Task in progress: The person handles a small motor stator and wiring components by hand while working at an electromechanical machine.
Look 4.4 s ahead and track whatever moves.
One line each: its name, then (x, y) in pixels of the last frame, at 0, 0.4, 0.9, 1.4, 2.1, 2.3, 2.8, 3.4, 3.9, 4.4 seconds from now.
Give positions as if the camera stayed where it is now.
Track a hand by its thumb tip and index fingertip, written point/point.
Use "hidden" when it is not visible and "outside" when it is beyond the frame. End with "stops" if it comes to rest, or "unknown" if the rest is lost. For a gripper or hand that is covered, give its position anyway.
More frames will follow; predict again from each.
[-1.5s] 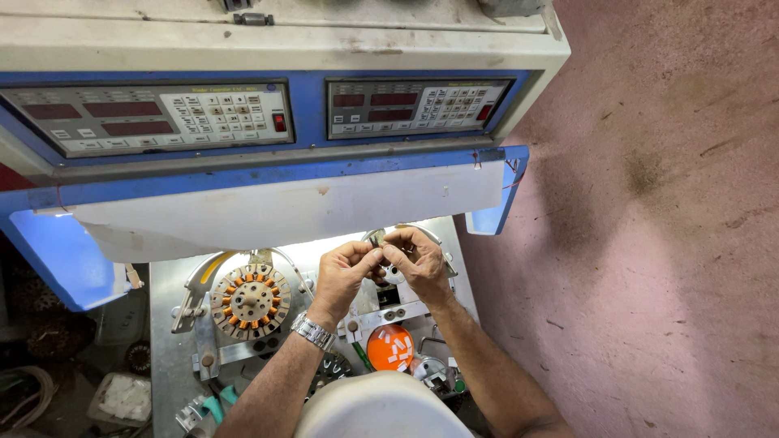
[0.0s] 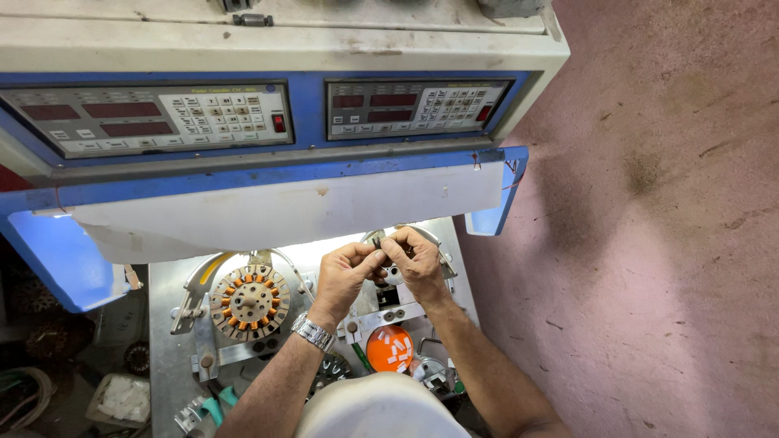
right hand: (388, 244)/(386, 248) (390, 247)/(385, 245) (390, 244)/(387, 248) (391, 247)/(390, 233) (390, 252)/(387, 236) (390, 251)/(391, 241) (391, 248)/(387, 249) (393, 249)/(388, 249) (391, 246)/(388, 248) (392, 249)/(391, 235)

